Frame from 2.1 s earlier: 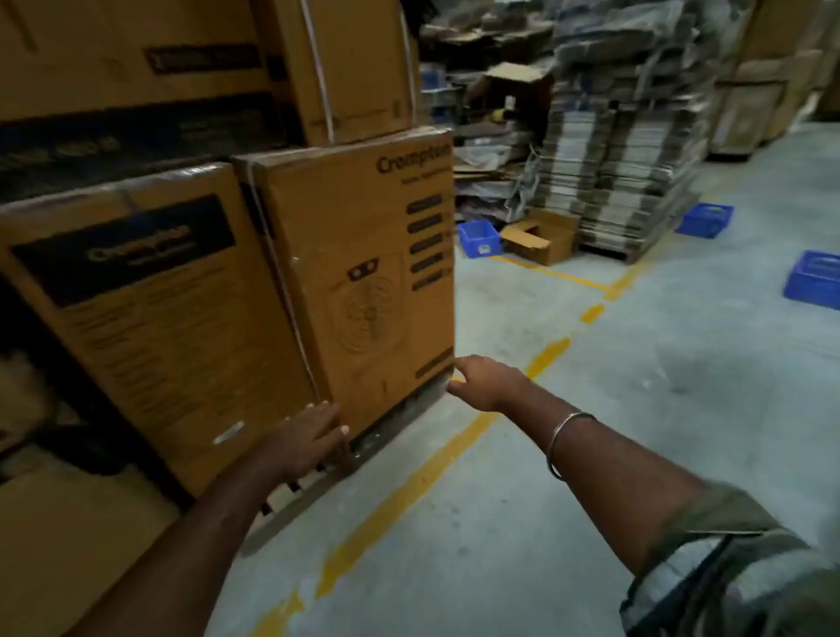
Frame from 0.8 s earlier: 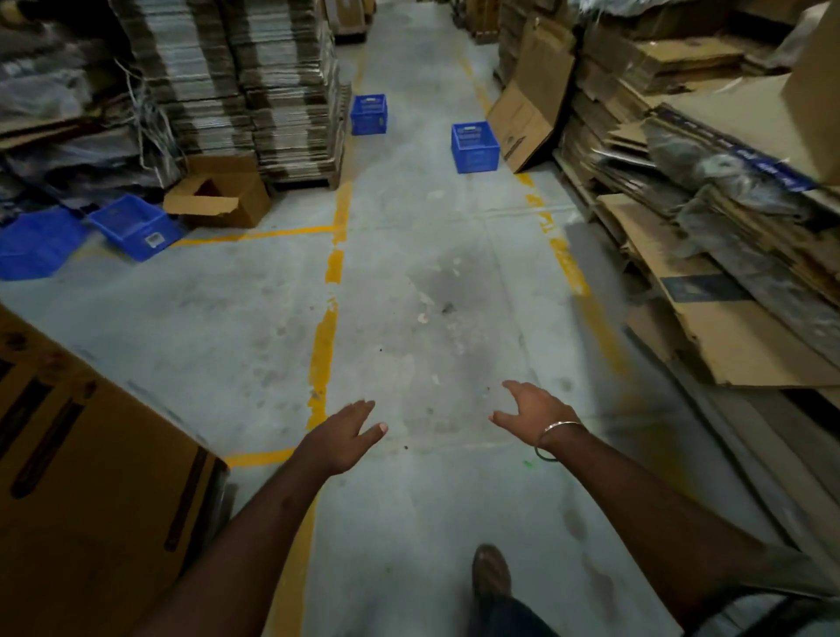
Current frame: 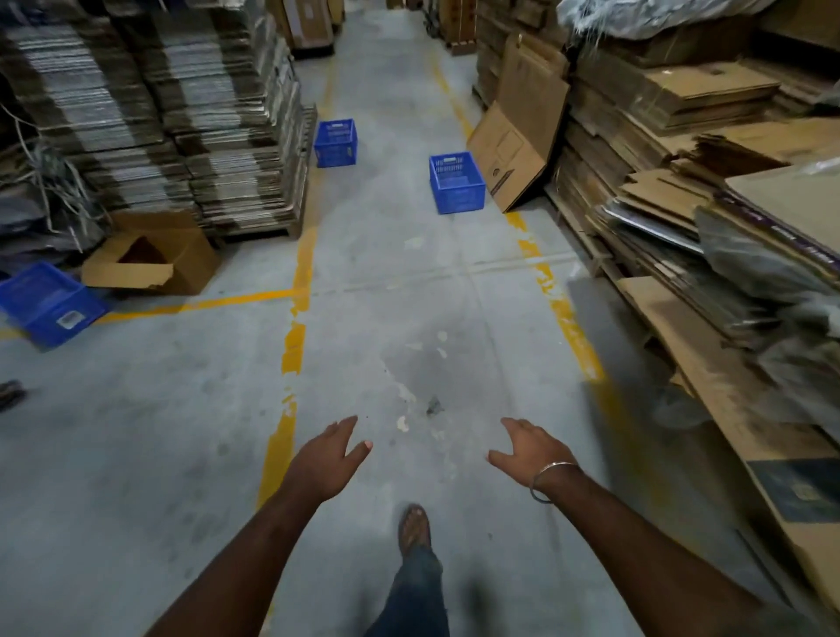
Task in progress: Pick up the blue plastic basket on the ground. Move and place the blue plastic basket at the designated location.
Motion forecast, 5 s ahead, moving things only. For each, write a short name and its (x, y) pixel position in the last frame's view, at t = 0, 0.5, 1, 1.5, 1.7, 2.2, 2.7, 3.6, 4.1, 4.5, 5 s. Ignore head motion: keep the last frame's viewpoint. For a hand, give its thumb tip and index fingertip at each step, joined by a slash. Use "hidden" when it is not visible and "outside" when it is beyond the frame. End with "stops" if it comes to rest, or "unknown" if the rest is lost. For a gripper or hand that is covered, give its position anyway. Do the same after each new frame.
blue plastic basket: (457, 183) (457, 183) (457, 183) (457, 183) (457, 183) (457, 183) (457, 183) (457, 179) (466, 173) (493, 110) (506, 34)
left hand: (366, 440)/(352, 415) (366, 266)/(359, 260) (391, 177)/(383, 188) (384, 147)/(379, 154) (384, 126)/(381, 132) (404, 102)/(401, 109) (420, 96)/(419, 100) (443, 161)/(446, 153) (451, 148)/(449, 150) (465, 88)/(464, 90) (475, 3)/(477, 11)
right hand: (488, 451)/(505, 418) (456, 272)/(473, 263) (459, 197)/(471, 197) (444, 147)/(453, 152) (438, 126)/(447, 132) (447, 118)/(452, 126) (450, 104)/(461, 112) (448, 178)/(465, 180) (471, 171)/(486, 172) (497, 105)/(516, 107) (515, 33)/(534, 27)

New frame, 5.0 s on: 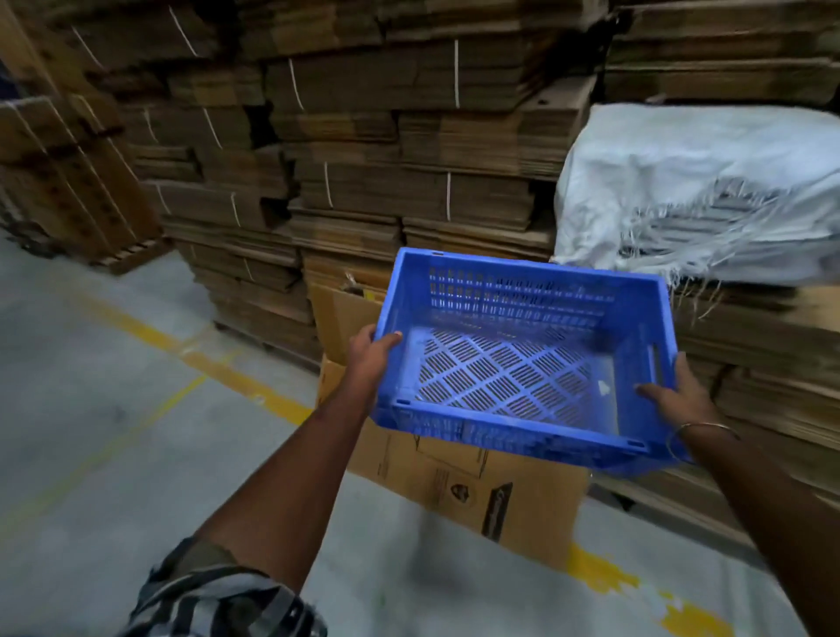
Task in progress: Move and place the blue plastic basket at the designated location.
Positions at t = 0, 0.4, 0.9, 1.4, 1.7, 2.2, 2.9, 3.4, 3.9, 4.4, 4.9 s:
blue plastic basket: (525, 361) (524, 358) (638, 430) outside outside hidden hidden hidden hidden hidden hidden
left hand: (398, 337)/(392, 338) (412, 290)/(404, 288) (540, 303)/(535, 312) outside outside outside unknown
right hand: (633, 384)/(678, 354) (649, 360)/(672, 350) outside outside unknown

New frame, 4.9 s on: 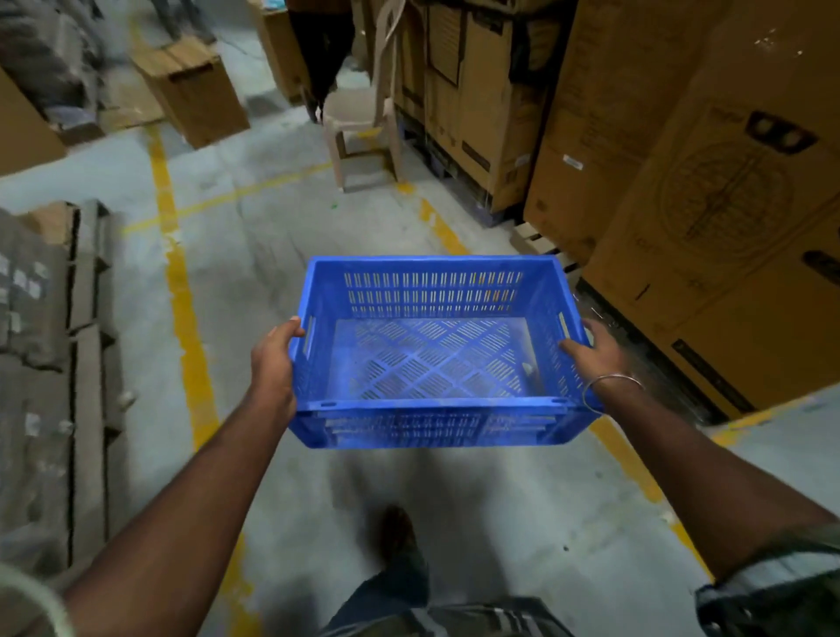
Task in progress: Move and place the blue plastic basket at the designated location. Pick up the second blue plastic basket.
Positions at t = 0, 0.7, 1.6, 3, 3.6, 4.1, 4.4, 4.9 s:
blue plastic basket: (440, 351) (433, 205) (451, 155) (480, 241) (467, 241) stops
left hand: (300, 319)/(302, 335) (356, 162)/(355, 173) (415, 120)/(414, 124) (450, 217)/(451, 220) (449, 128)/(456, 126) (487, 48)/(498, 46) (541, 65)/(564, 62) (675, 134)/(726, 131)
right hand: (559, 338)/(576, 317) (506, 233)/(525, 230) (482, 186)/(497, 198) (487, 275)/(503, 284) (485, 168)/(510, 170) (504, 95)/(539, 92) (545, 122)/(592, 120) (679, 209)/(749, 228)

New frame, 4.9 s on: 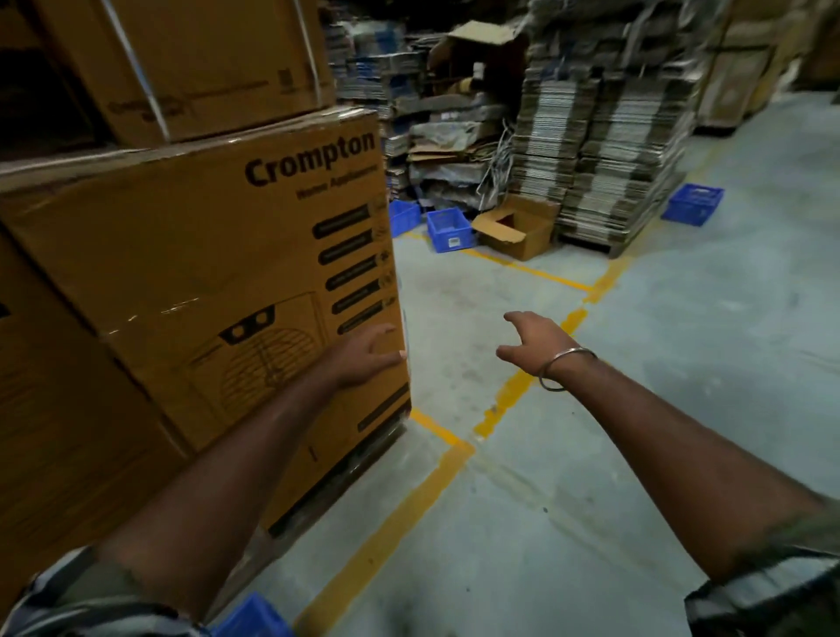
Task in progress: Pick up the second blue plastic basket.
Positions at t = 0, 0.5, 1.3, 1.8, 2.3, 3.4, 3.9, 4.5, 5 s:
left hand: (404, 352)/(395, 322) (476, 283)/(469, 275) (528, 218)/(519, 220) (499, 193)/(491, 196) (484, 182)/(477, 187) (437, 167)/(434, 171) (434, 170)/(432, 174) (436, 204)/(435, 205) (436, 218)/(434, 220)
right hand: (500, 351)/(510, 317) (542, 289)/(554, 272) (588, 225)/(594, 218) (545, 196)/(548, 192) (526, 183)/(526, 182) (471, 177)/(475, 180) (457, 179)/(461, 185) (448, 214)/(452, 219) (450, 229)/(455, 232)

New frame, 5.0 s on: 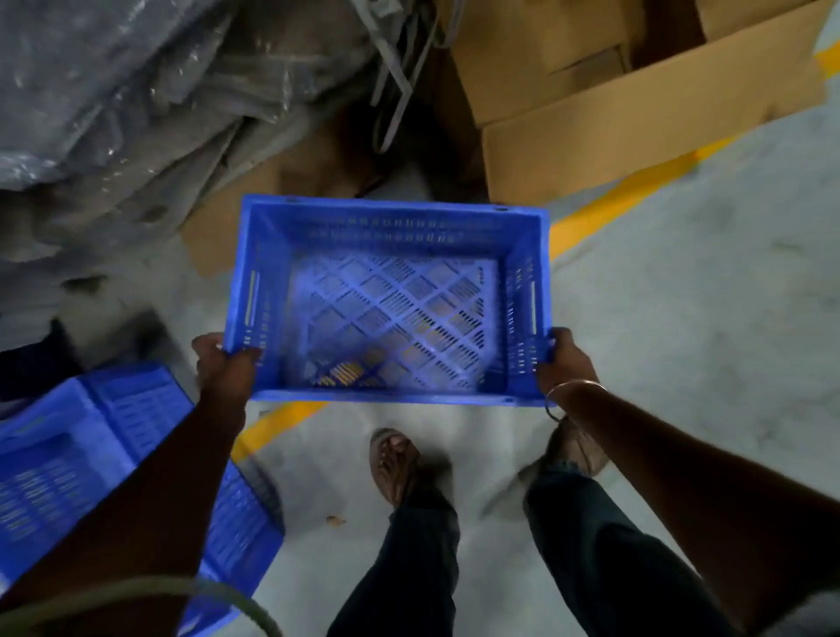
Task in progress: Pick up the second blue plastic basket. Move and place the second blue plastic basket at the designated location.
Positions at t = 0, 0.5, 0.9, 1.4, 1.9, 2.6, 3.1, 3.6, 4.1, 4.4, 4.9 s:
blue plastic basket with white sticker: (391, 302) (502, 325) outside hidden hidden hidden hidden hidden hidden outside outside
left hand: (256, 354)/(235, 355) (309, 456)/(279, 464) unknown
right hand: (542, 366)/(548, 342) outside unknown

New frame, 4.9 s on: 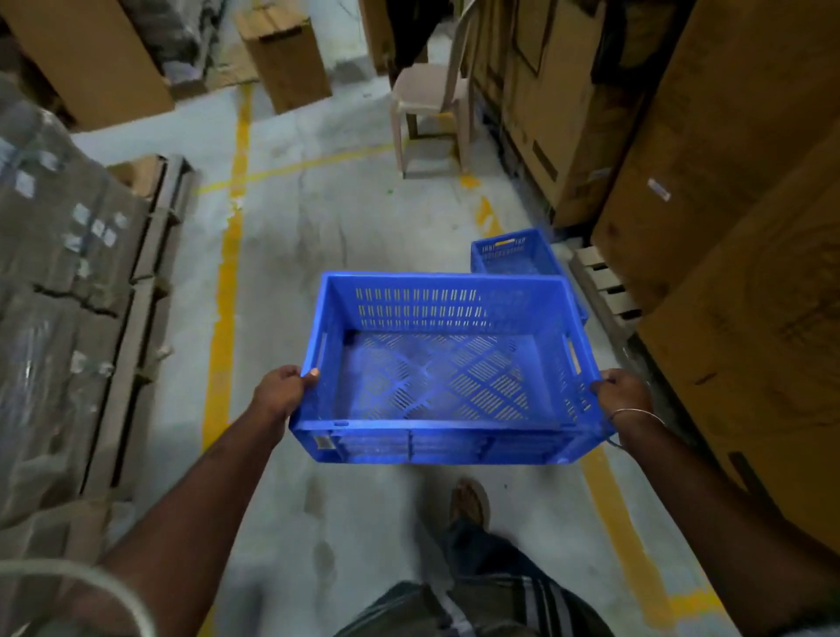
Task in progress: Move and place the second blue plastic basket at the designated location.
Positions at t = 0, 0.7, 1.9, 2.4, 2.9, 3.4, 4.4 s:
blue plastic basket with white sticker: (446, 369) (458, 209) (525, 230) (528, 240) stops
left hand: (318, 373)/(314, 384) (369, 185)/(362, 198) (480, 192)/(484, 193) (485, 200)/(493, 204) (490, 195)/(498, 196) (491, 205)/(505, 201) (492, 206)/(501, 201)
right hand: (593, 386)/(591, 387) (554, 262)/(558, 265) (530, 288)/(527, 296) (526, 295)/(526, 301) (521, 290)/(525, 294) (529, 293)/(534, 298) (522, 286)/(535, 294)

